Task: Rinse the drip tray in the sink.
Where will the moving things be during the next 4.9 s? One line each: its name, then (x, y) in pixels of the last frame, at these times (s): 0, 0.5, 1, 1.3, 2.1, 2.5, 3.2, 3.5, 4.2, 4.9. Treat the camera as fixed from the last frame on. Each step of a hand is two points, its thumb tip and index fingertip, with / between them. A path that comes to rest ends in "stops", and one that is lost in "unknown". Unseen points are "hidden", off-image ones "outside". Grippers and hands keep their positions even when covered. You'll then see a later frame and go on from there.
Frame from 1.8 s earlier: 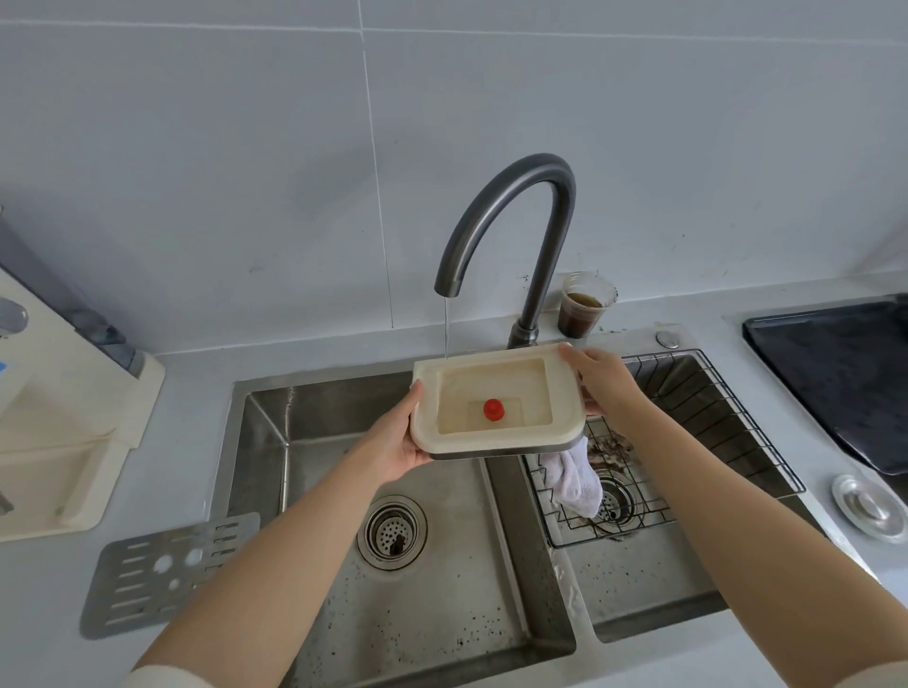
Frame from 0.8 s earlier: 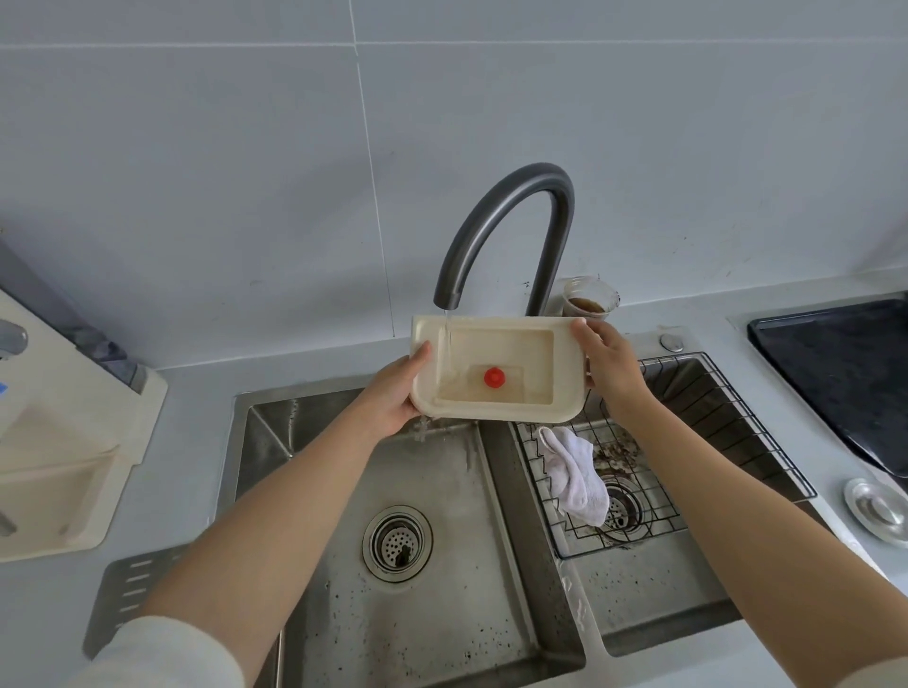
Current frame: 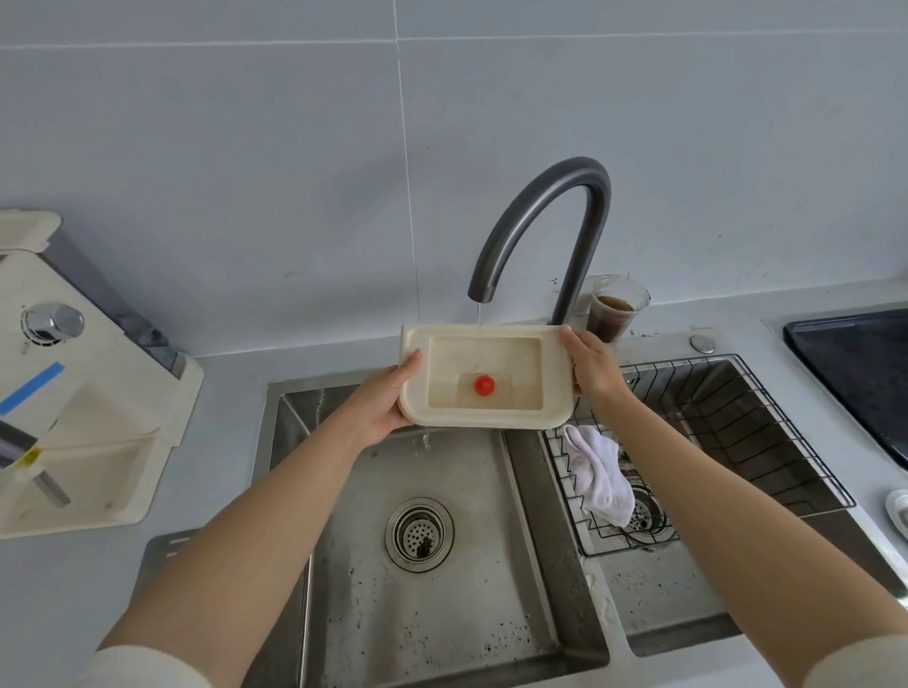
cream drip tray with red float: (487, 376) (455, 402) (484, 393) (491, 393) (434, 365) (437, 343) (420, 332) (432, 340) (456, 359) (497, 366)
left hand: (424, 354)/(439, 367) (392, 388)/(407, 403) (420, 378)/(437, 388) (432, 369)/(441, 379) (377, 346)/(373, 350) (378, 339)/(373, 326) (381, 322)/(358, 305) (396, 326)/(374, 314) (391, 340)/(399, 352) (433, 359)/(452, 373)
right hand: (561, 325)/(548, 338) (518, 336)/(513, 355) (552, 338)/(539, 352) (565, 347)/(551, 364) (515, 323)/(498, 320) (522, 291)/(513, 277) (506, 312)/(494, 295) (516, 315)/(502, 305) (529, 302)/(519, 311) (559, 290)/(564, 298)

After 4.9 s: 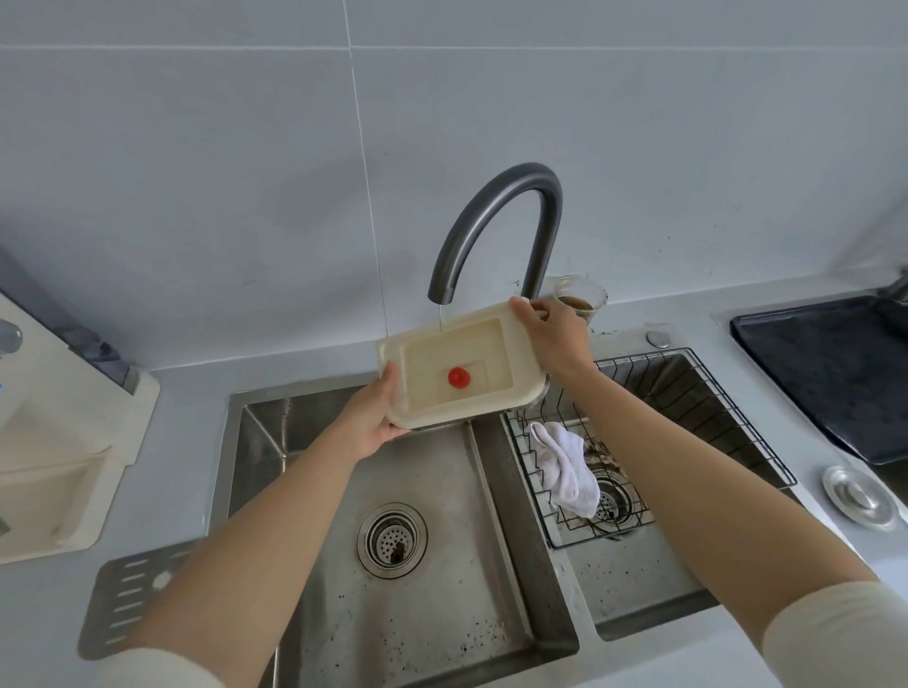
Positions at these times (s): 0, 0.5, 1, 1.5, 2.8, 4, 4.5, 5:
cream drip tray with red float: (461, 367) (468, 354) (430, 371) (394, 406) (442, 385) (449, 395) (400, 418) (392, 420)
left hand: (397, 363)/(418, 376) (400, 346)/(409, 358) (372, 372)/(361, 344) (346, 445)/(345, 415) (392, 362)/(385, 381) (394, 367)/(392, 389) (350, 419)/(354, 416) (346, 428)/(325, 401)
right hand: (517, 291)/(523, 299) (535, 287)/(532, 299) (495, 314)/(492, 337) (452, 366)/(455, 378) (488, 360)/(472, 381) (493, 370)/(492, 385) (446, 446)/(448, 388) (493, 362)/(498, 370)

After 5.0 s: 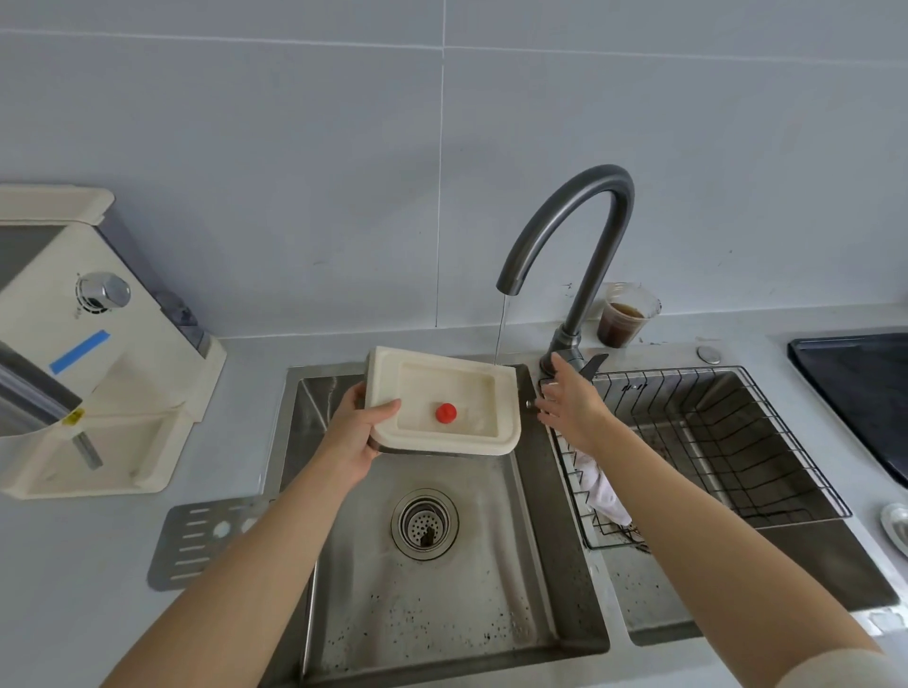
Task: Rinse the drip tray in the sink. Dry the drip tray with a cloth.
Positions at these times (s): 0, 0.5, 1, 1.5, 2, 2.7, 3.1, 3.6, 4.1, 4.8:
cream drip tray with red float: (444, 404) (440, 381) (455, 369) (463, 389) (471, 406) (473, 409) (472, 430) (469, 449) (450, 438) (428, 394)
white cloth: (602, 489) (602, 489) (602, 489) (602, 489) (607, 464) (610, 473) (585, 399) (504, 414) (475, 441) (495, 425)
left hand: (401, 407)/(383, 379) (408, 384)/(384, 355) (425, 371)/(397, 335) (455, 403)/(432, 354) (462, 423)/(455, 381) (468, 430)/(451, 388) (485, 452)/(449, 404) (467, 433)/(491, 414) (461, 387)/(463, 403) (406, 380)/(415, 378)
right hand: (546, 358)/(547, 368) (628, 317)/(587, 351) (628, 304)/(581, 345) (595, 405)/(605, 415) (577, 449)/(607, 441) (599, 457)/(602, 454) (563, 372)/(552, 360) (487, 401)/(469, 370) (471, 449)/(439, 415) (481, 407)/(483, 367)

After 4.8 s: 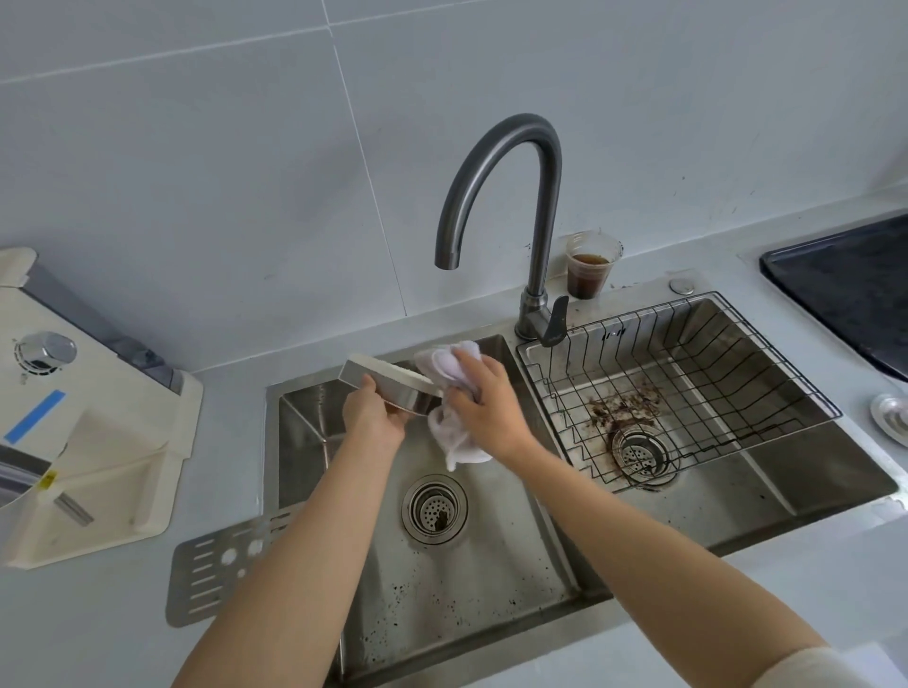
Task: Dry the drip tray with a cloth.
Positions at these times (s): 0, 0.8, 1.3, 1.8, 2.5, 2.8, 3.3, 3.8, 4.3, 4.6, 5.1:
cream drip tray with red float: (402, 384) (409, 387) (375, 394) (393, 408) (422, 404) (424, 406) (417, 402) (419, 385) (403, 386) (390, 390) (390, 397)
white cloth: (458, 403) (463, 399) (484, 422) (500, 397) (486, 385) (446, 391) (420, 396) (414, 406) (426, 389) (441, 390) (448, 423)
left hand: (375, 375)/(386, 371) (359, 412)/(371, 392) (302, 405)/(319, 389) (317, 387)/(338, 392) (327, 376)/(368, 381) (377, 373)/(393, 385) (363, 376)/(367, 388) (368, 357)/(367, 370) (359, 361)/(354, 373) (339, 367)/(334, 376) (346, 372)/(341, 395)
right hand: (452, 387)/(447, 347) (474, 412)/(460, 373) (482, 409)/(467, 380) (491, 379)/(478, 359) (475, 349)/(466, 354) (433, 356)/(438, 345) (407, 361)/(407, 359) (395, 370)/(399, 374) (415, 356)/(421, 354) (435, 367)/(433, 361) (418, 392)/(437, 401)

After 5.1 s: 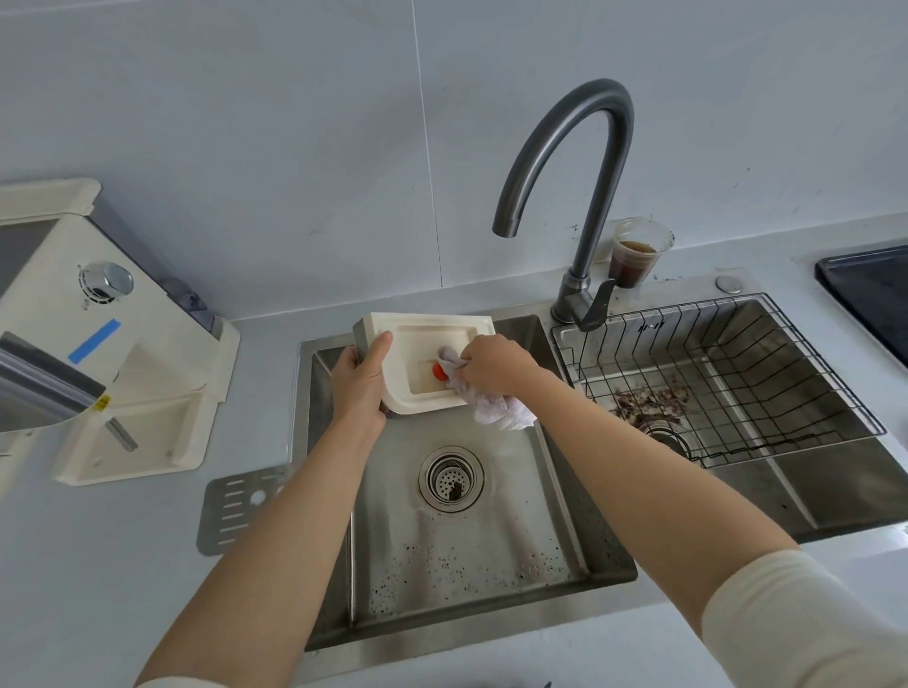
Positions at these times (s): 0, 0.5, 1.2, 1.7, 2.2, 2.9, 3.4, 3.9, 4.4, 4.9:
cream drip tray with red float: (428, 362) (434, 368) (438, 343) (415, 347) (421, 377) (469, 416) (451, 406) (329, 468) (141, 623) (151, 651)
white cloth: (487, 392) (470, 401) (442, 391) (489, 389) (547, 393) (632, 426) stops
left hand: (388, 332)/(381, 354) (410, 336)/(400, 359) (396, 309)/(399, 337) (359, 316)/(366, 336) (361, 357)/(372, 361) (400, 392)/(420, 390) (371, 389)/(394, 385) (211, 462)/(249, 458) (7, 624)/(20, 666) (49, 637)/outside
right hand: (454, 360)/(470, 372) (431, 362)/(451, 387) (424, 359)/(425, 362) (468, 367)/(461, 348) (538, 361)/(533, 349) (628, 402)/(616, 395) (549, 406)/(538, 335) (415, 511)/(382, 404) outside/(208, 552) outside/(238, 573)

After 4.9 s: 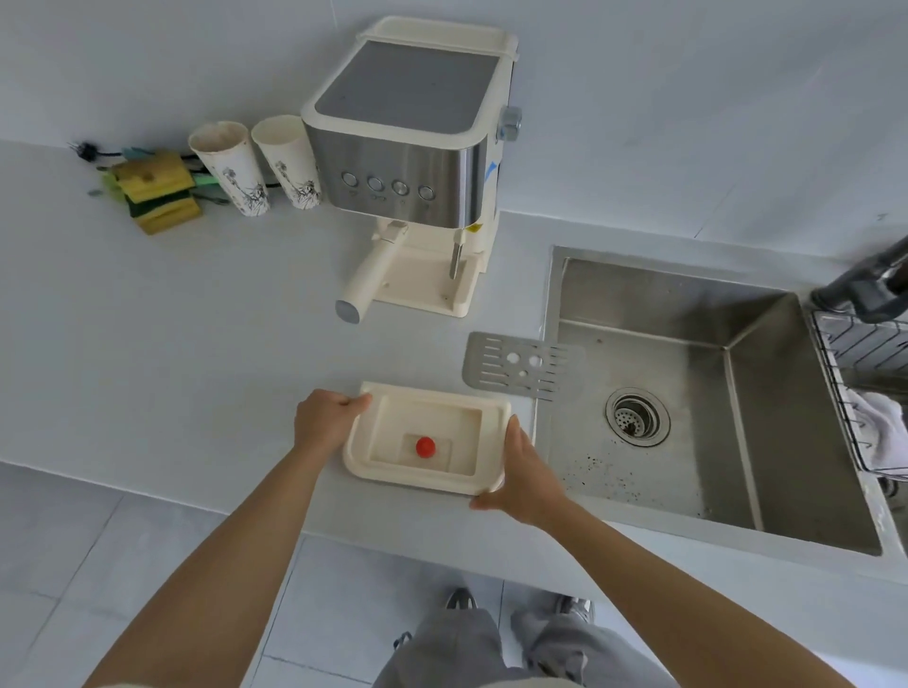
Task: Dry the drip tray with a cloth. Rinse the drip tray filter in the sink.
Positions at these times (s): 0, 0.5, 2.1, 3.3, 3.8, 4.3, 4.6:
perforated metal drip tray filter: (521, 366) (521, 366) (663, 317) (783, 289) (779, 288) (775, 288) (770, 287)
dark faucet lever handle: (880, 298) (880, 298) (880, 298) hidden hidden (905, 301) outside
left hand: (366, 396)/(350, 431) (392, 370)/(381, 357) (612, 311)/(613, 307) (728, 285)/(730, 281) (723, 286)/(727, 281) (719, 285)/(722, 282) (713, 285)/(717, 281)
right hand: (463, 503)/(507, 408) (524, 434)/(558, 382) (719, 336)/(718, 336) unknown

